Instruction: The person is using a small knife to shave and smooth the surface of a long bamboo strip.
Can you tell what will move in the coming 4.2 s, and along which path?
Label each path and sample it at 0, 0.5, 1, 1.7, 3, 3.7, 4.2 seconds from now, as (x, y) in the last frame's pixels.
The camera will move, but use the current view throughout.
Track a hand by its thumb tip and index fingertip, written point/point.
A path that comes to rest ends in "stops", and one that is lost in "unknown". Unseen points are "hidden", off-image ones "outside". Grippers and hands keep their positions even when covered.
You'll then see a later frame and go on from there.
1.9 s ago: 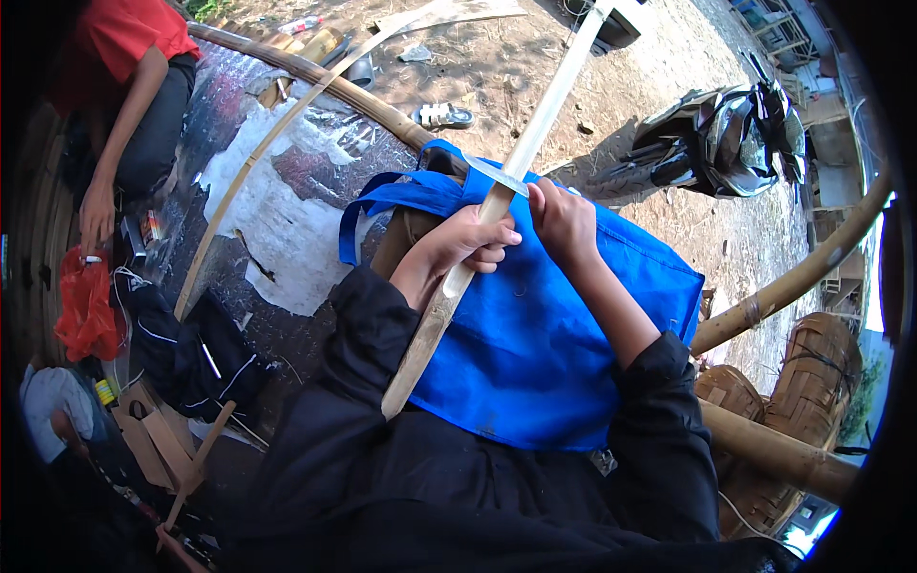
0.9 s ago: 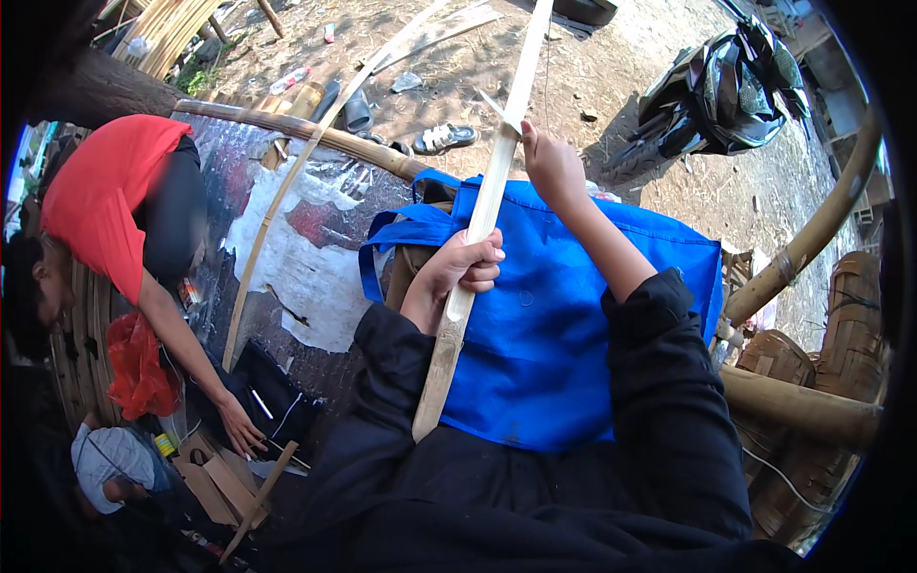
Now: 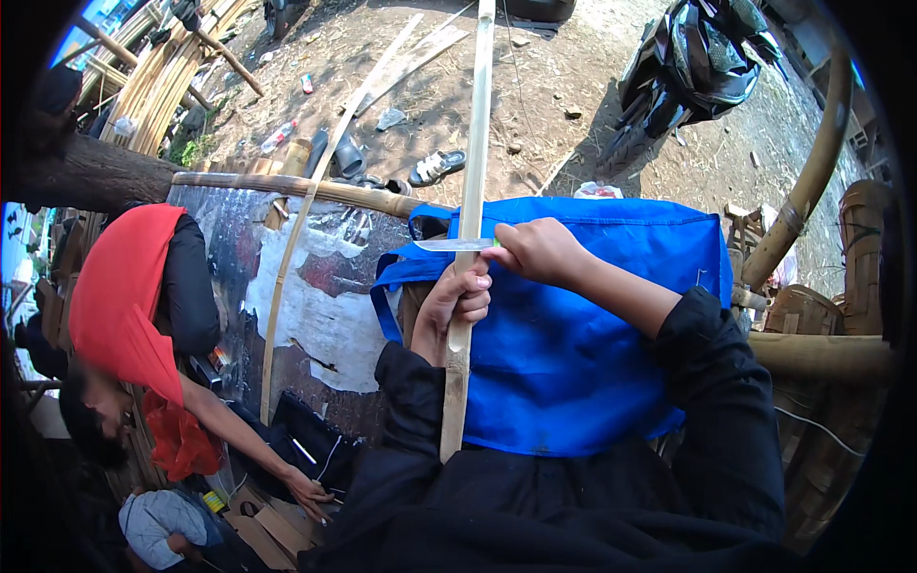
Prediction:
long bamboo strip: (476, 169) (468, 164) (480, 179) (481, 157) (491, 153) (454, 136) (295, 74)
small green-handled knife: (470, 245) (466, 238) (499, 162) (486, 178) (495, 173) (559, 196) (648, 228)
left hand: (486, 282)/(467, 275) (480, 278)/(463, 271) (492, 285)/(472, 276) (494, 287)/(474, 278) (502, 286)/(486, 278) (460, 273)/(445, 273) (351, 106)/(323, 120)
right hand: (489, 246)/(513, 240) (485, 238)/(510, 233) (502, 197)/(530, 191) (499, 197)/(530, 192) (514, 178)/(548, 179) (569, 200)/(582, 228) (673, 246)/(662, 288)

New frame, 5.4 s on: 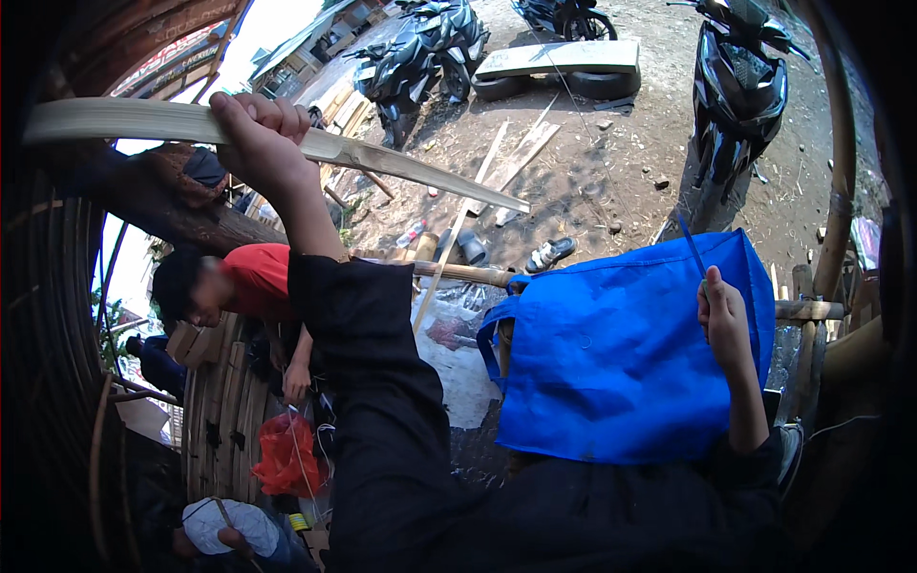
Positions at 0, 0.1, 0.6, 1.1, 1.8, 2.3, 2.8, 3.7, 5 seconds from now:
long bamboo strip: (208, 123) (214, 180) (369, 332) (335, 161) (431, 95) (409, 97) (423, 83) (456, 78) (450, 184)
small green-handled knife: (696, 255) (682, 257) (665, 263) (600, 222) (567, 184) (554, 165) (534, 191) (582, 254) (542, 259)
left hand: (214, 93)/(253, 124) (219, 149)/(270, 172) (243, 339)/(295, 341) (216, 70)/(239, 107) (359, 18)/(418, 14) (419, 87)/(456, 129) (438, 77)/(466, 120) (472, 67)/(491, 117) (356, 94)/(391, 141)
right hand: (714, 268)/(713, 314) (701, 272)/(701, 315) (679, 282)/(685, 321) (623, 243)/(633, 282) (586, 206)/(581, 253) (572, 197)/(563, 238) (547, 213)/(548, 248) (586, 260)/(586, 286) (546, 267)/(554, 290)

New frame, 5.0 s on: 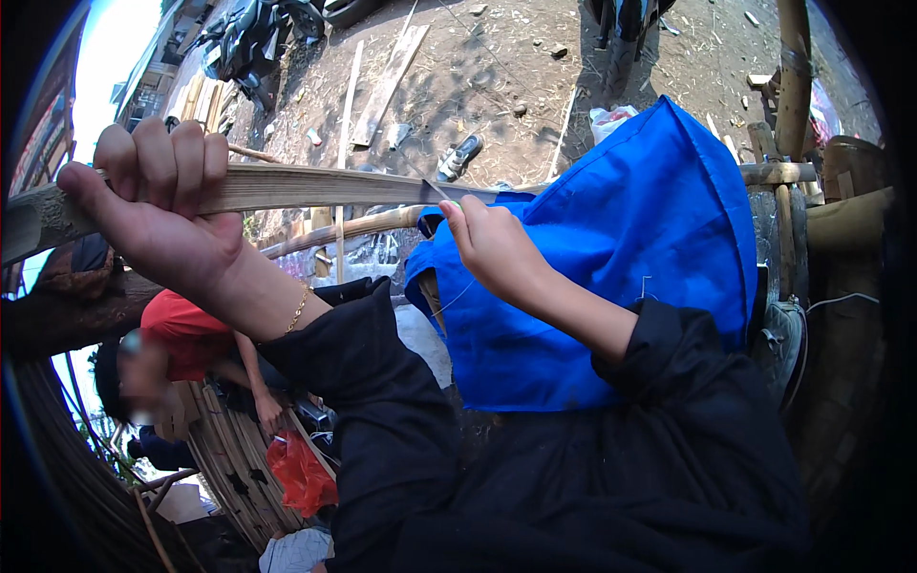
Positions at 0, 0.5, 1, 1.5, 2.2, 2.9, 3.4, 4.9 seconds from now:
long bamboo strip: (241, 188) (254, 170) (135, 178) (120, 164) (118, 162) (116, 186) (115, 197) (121, 153)
small green-handled knife: (440, 195) (437, 190) (448, 202) (360, 176) (467, 194) (394, 181) (350, 164) (383, 180)
left hand: (60, 175)/(136, 187) (100, 135)/(172, 155) (118, 144)/(168, 159) (117, 138)/(174, 149) (118, 140)/(176, 151) (114, 161)/(174, 172) (112, 178)/(175, 186) (122, 126)/(175, 143)
right hand: (448, 205)/(469, 227) (444, 200)/(465, 220) (464, 209)/(482, 224) (393, 192)/(417, 229) (462, 194)/(482, 217) (400, 183)/(422, 215) (371, 184)/(393, 219) (414, 201)/(438, 227)

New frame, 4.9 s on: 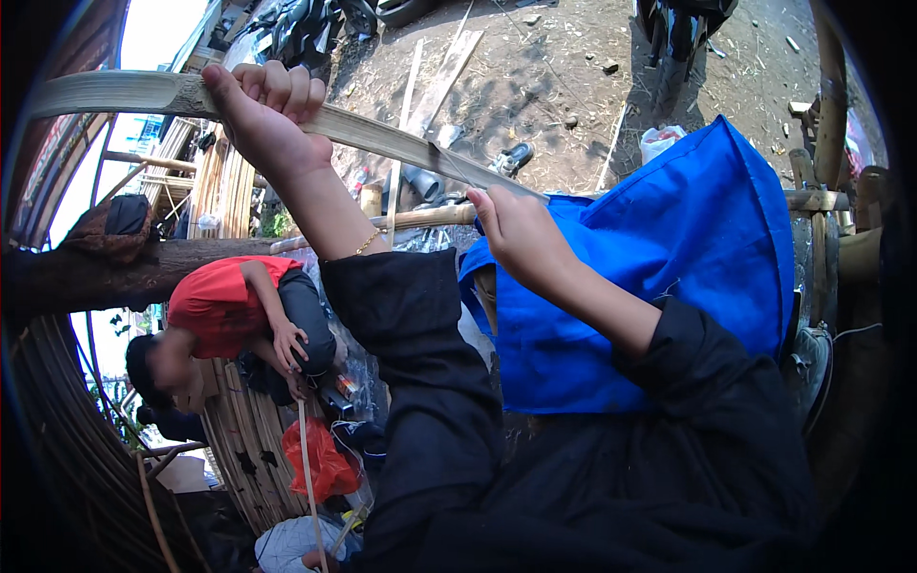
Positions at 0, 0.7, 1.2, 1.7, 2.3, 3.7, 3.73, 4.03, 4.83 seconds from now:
long bamboo strip: (196, 95) (192, 101) (194, 96) (193, 99) (197, 91) (206, 78) (207, 77) (213, 74) (240, 81)
small green-handled knife: (456, 169) (542, 197) (537, 207) (542, 179) (514, 180) (420, 116) (427, 117) (408, 109) (468, 141)
left hand: (202, 67)/(258, 96) (202, 73)/(255, 99) (203, 68)/(254, 92) (201, 73)/(248, 95) (204, 62)/(255, 89) (218, 50)/(280, 85) (217, 52)/(280, 87) (224, 47)/(286, 85) (251, 105)/(339, 85)
right hand: (486, 193)/(503, 222) (555, 211)/(569, 227) (545, 219)/(558, 244) (554, 202)/(557, 196) (547, 217)/(536, 191) (465, 177)/(446, 124) (469, 176)/(451, 125) (453, 176)/(432, 114) (494, 178)/(506, 186)

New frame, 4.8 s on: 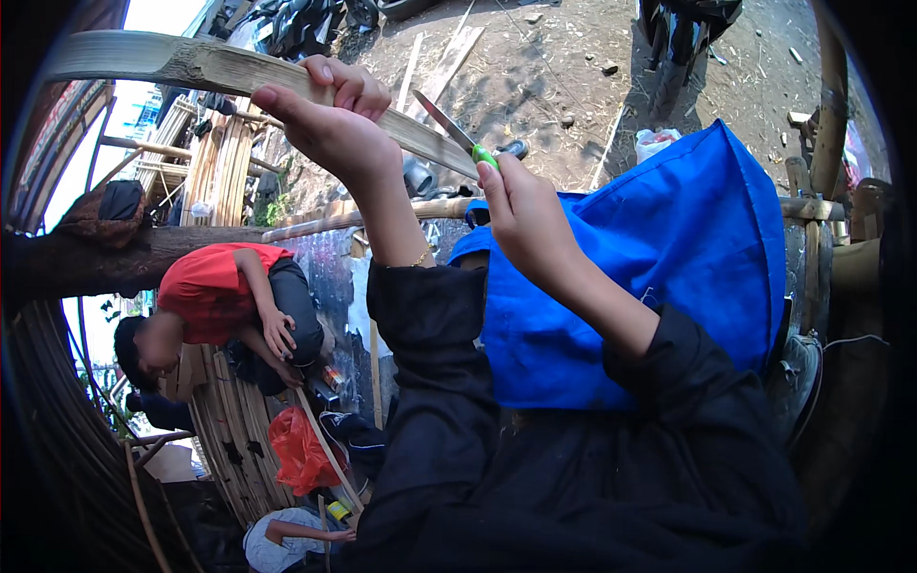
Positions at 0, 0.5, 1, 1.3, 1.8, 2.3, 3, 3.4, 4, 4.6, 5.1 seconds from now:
long bamboo strip: (236, 70) (237, 74) (241, 84) (242, 71) (258, 46) (260, 59) (255, 79) (246, 89) (245, 88) (241, 99) (247, 76)
small green-handled knife: (460, 136) (461, 146) (487, 155) (486, 154) (519, 164) (512, 173) (528, 198) (498, 175) (499, 170) (457, 173) (540, 204)
left hand: (246, 95)/(334, 77) (239, 107)/(326, 89) (239, 114)/(324, 96) (244, 107)/(340, 88) (255, 87)/(353, 72) (249, 90)/(340, 75) (236, 99)/(320, 82) (230, 110)/(313, 92) (227, 114)/(312, 96) (222, 121)/(301, 103) (231, 102)/(309, 88)
right hand: (485, 174)/(496, 182) (479, 180)/(496, 190) (493, 180)/(511, 195) (495, 175)/(510, 191) (521, 180)/(532, 196) (529, 195)/(541, 213) (534, 211)/(547, 226) (508, 197)/(521, 211) (497, 188)/(511, 194) (477, 197)/(492, 209) (534, 218)/(547, 230)

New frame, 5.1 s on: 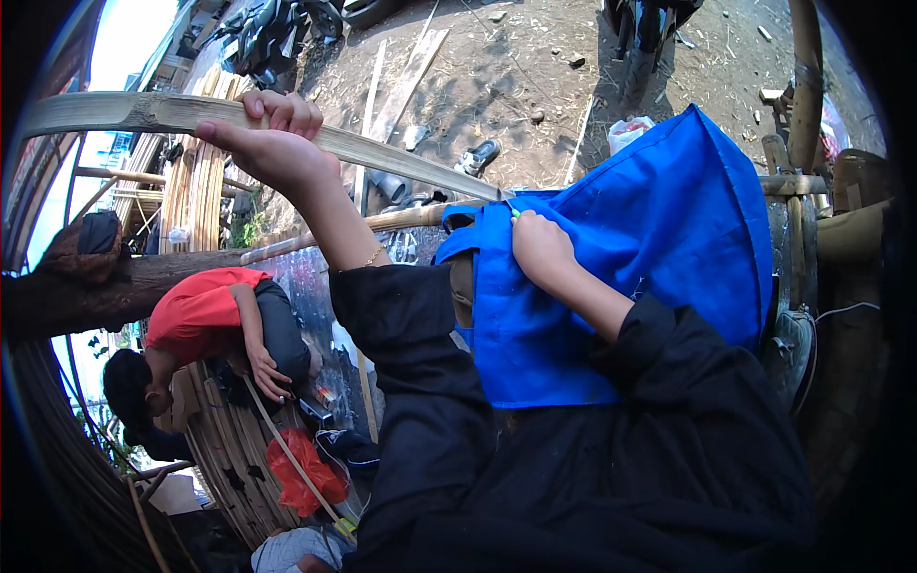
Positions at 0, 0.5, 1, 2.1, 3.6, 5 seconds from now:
long bamboo strip: (198, 112) (198, 105) hidden (195, 116) (193, 131) (196, 107)
small green-handled knife: (509, 206) (506, 208) (490, 209) (399, 154) (470, 187) (483, 188)
right hand: (504, 221)/(518, 232) (514, 224)/(522, 237) (504, 229)/(516, 239) (427, 186)/(447, 198) (471, 204)/(488, 214) (495, 207)/(506, 217)

